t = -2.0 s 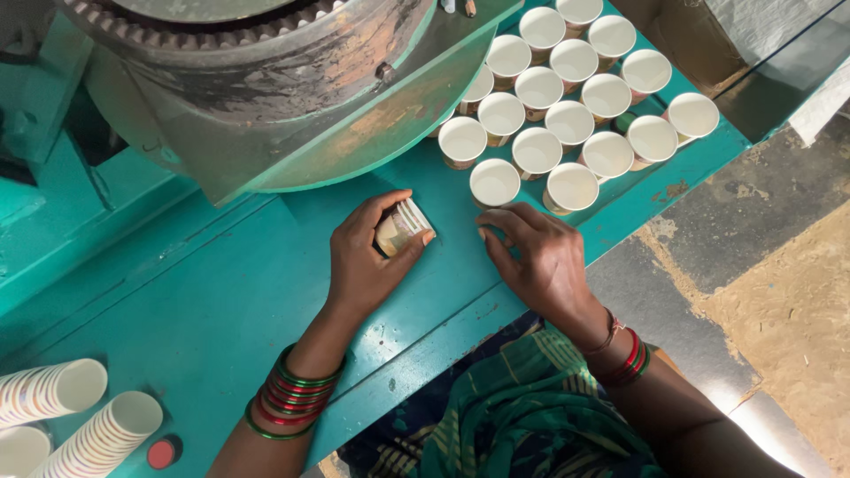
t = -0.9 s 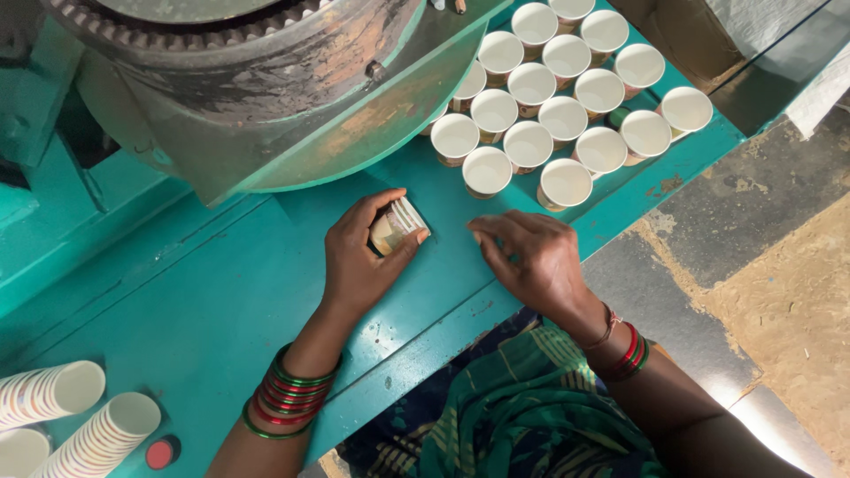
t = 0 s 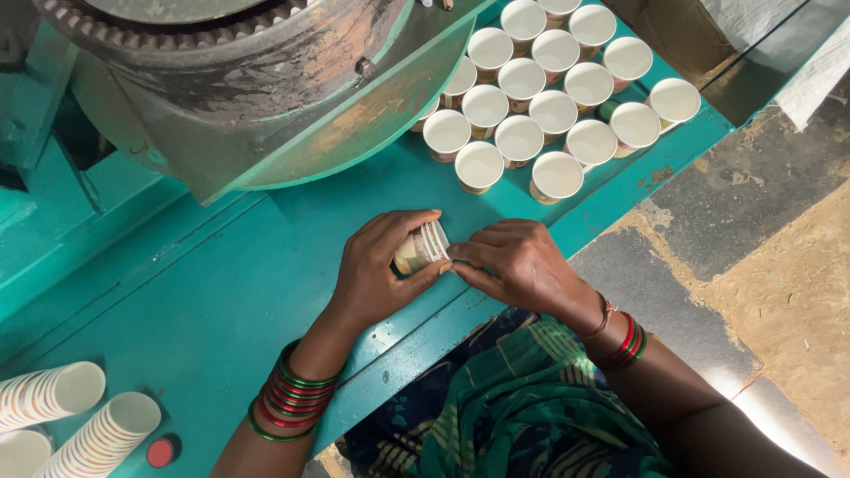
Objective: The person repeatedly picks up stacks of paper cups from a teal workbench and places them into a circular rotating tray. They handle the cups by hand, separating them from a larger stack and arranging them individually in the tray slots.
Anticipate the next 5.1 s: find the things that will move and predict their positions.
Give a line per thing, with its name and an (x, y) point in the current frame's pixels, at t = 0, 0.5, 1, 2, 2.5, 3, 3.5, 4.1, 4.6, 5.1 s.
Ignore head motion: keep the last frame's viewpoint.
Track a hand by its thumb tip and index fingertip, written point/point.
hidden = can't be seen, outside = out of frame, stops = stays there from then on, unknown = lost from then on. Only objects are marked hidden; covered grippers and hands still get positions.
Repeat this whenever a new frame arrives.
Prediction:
printed paper cup: hidden (483, 225) (519, 207) (519, 202) stops
left hand: (450, 265)/(437, 213) (445, 256)/(430, 199) (443, 254)/(429, 200) (443, 254)/(429, 200) (443, 254)/(427, 201) (443, 256)/(427, 201) (443, 254)/(427, 200) (442, 251)/(426, 200) stops
right hand: (454, 271)/(456, 256) (499, 249)/(497, 239) (525, 231)/(525, 223) (530, 228)/(526, 215) (517, 232)/(523, 221) (519, 229)/(524, 218) (520, 230)/(525, 219) (644, 179)/(641, 180) (670, 146)/(680, 129) (663, 143)/(677, 123)

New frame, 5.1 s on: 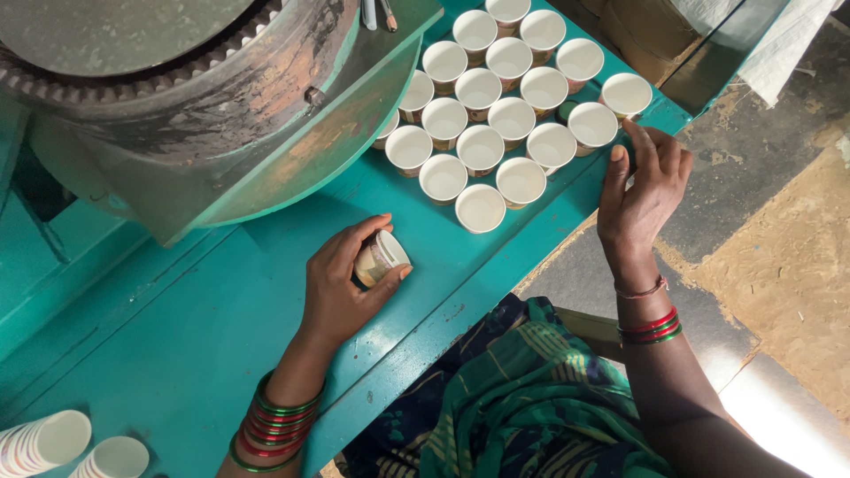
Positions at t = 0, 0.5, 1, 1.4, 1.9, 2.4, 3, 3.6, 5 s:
short stack of paper cups, dwindling to one: (381, 259) (380, 260) (379, 261) (379, 261) (380, 262) (381, 261) (380, 262) (381, 260) (393, 275)
printed paper cup: (624, 97) (624, 97) (624, 97) (652, 83) (627, 94) (628, 91) (629, 91) (622, 95) (615, 102)
left hand: (409, 265)/(387, 217) (409, 267)/(388, 219) (409, 268)/(388, 221) (408, 269)/(389, 220) (410, 270)/(388, 220) (410, 270)/(388, 221) (410, 270)/(388, 221) (410, 268)/(389, 220) (425, 293)/(409, 237)
right hand: (615, 142)/(628, 121) (606, 154)/(618, 153) (649, 117)/(662, 95) (651, 119)/(655, 111) (628, 128)/(636, 109) (627, 124)/(645, 97) (630, 123)/(639, 109) (627, 123)/(642, 102) (421, 302)/(424, 285)

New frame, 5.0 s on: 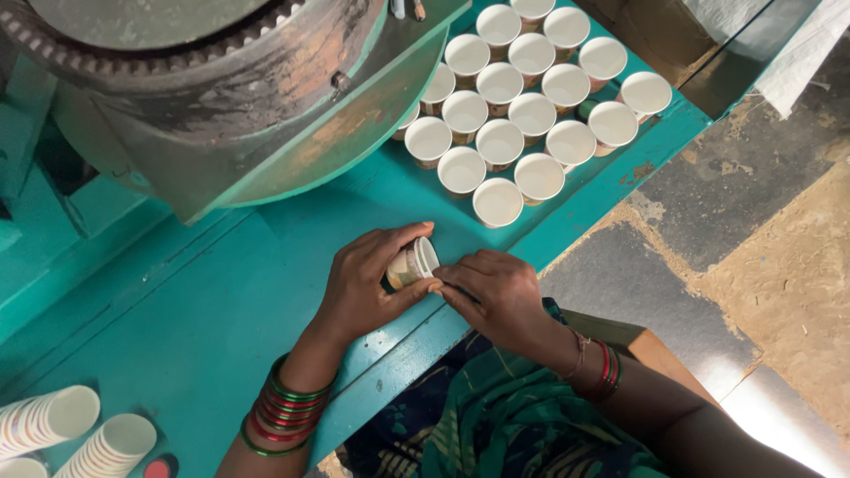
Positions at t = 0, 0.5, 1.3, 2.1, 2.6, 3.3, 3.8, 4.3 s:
short stack of paper cups, dwindling to one: (409, 264) (400, 263) (359, 229) (349, 231) stops
printed paper cup: hidden (434, 250) (409, 261) (399, 218) (389, 205) (368, 176) stops
left hand: (440, 284)/(428, 227) (438, 281)/(418, 222) (379, 223)/(349, 196) (358, 219)/(333, 192) stops
right hand: (436, 292)/(439, 276) (454, 277)/(452, 265) (450, 276)/(452, 252) (415, 305)/(406, 271) (405, 293)/(402, 243) (385, 256)/(385, 194) (385, 243)/(382, 193) (392, 238)/(369, 199)

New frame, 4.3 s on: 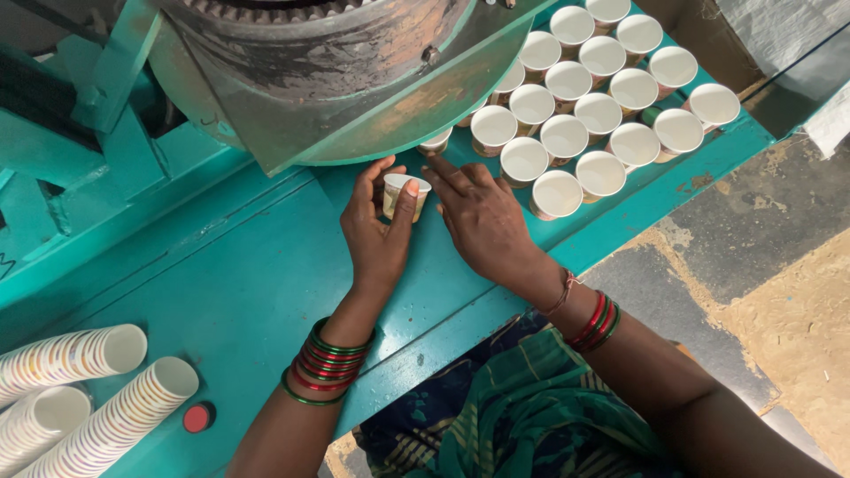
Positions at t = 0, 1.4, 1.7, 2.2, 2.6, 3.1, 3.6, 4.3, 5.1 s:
short stack of paper cups, dwindling to one: (404, 197) (426, 189) (434, 193) (453, 166) (456, 157) (455, 156) (357, 195) stops
left hand: (415, 184)/(393, 157) (440, 204)/(415, 156) (425, 215)/(419, 155) (430, 210)/(415, 152) (435, 207)/(418, 154) (435, 207)/(417, 154) (410, 198)/(405, 160) (429, 281)/(425, 267) (123, 426)/(52, 386)
right hand: (443, 211)/(427, 169) (440, 275)/(441, 262) (439, 274)/(434, 248) (445, 251)/(438, 215) (446, 249)/(440, 219) (445, 252)/(441, 221) (437, 272)/(430, 261) (437, 272)/(434, 256) (439, 264)/(429, 252)

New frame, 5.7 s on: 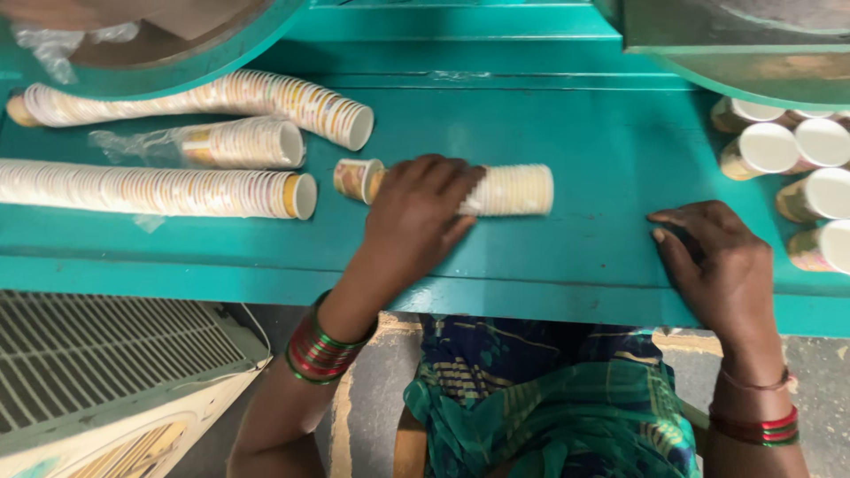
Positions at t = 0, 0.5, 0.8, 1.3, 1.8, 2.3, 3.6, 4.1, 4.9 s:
tall stack of nested paper cups: (486, 190) (484, 233) (484, 233) (484, 233) (554, 257) (563, 255) (625, 242) (650, 238) (643, 227)
small stack of a few paper cups: (359, 181) (367, 205) (378, 216) (430, 248) (455, 231) (456, 238) hidden hidden hidden
left hand: (471, 221)/(482, 170) (373, 184)/(324, 133) (389, 259)/(365, 176) (437, 283)/(447, 218) (475, 264)/(464, 211) (467, 265)/(459, 217) (593, 289)/(615, 219) (613, 283)/(621, 211) (606, 266)/(618, 194)
right hand: (658, 235)/(658, 218) (621, 239)/(621, 217) (620, 243)/(620, 219) (623, 240)/(625, 215) (611, 291)/(595, 229) (620, 269)/(609, 230) (653, 263)/(679, 255) (698, 270)/(711, 258) (672, 273)/(682, 263)

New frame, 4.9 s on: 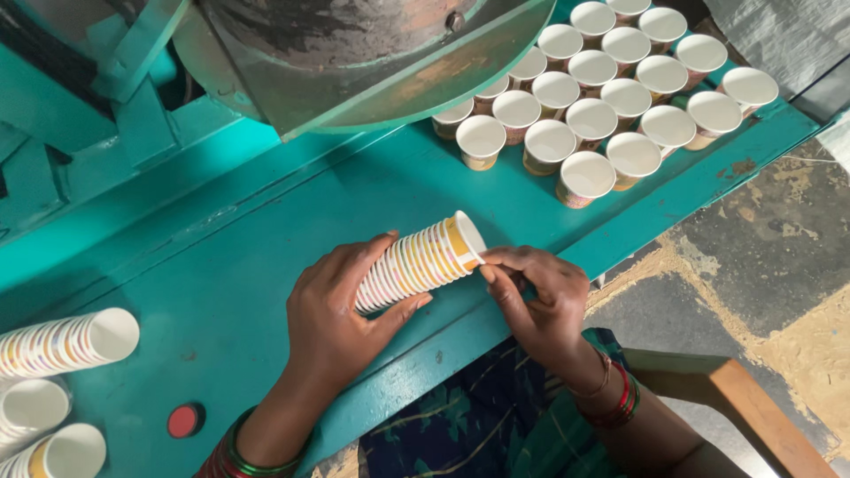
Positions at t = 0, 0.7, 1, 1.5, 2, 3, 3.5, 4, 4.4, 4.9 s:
yellow paper cup: (464, 242) (494, 222) (513, 204) (517, 186) (519, 182) (515, 175) stops
left hand: (427, 301)/(392, 237) (417, 295)/(381, 234) (412, 289)/(374, 233) (415, 296)/(377, 236) (415, 296)/(378, 235) (415, 295)/(379, 235) (415, 295)/(380, 233) (418, 295)/(381, 235) (418, 298)/(381, 236) (429, 306)/(398, 243)
right hand: (484, 268)/(486, 256) (518, 256)/(519, 239) (523, 230)/(526, 216) (528, 215)/(531, 193) (512, 232)/(512, 199) (505, 230)/(506, 197) (511, 227)/(505, 198) (510, 226)/(503, 198) (512, 227)/(506, 205) (484, 284)/(485, 261)

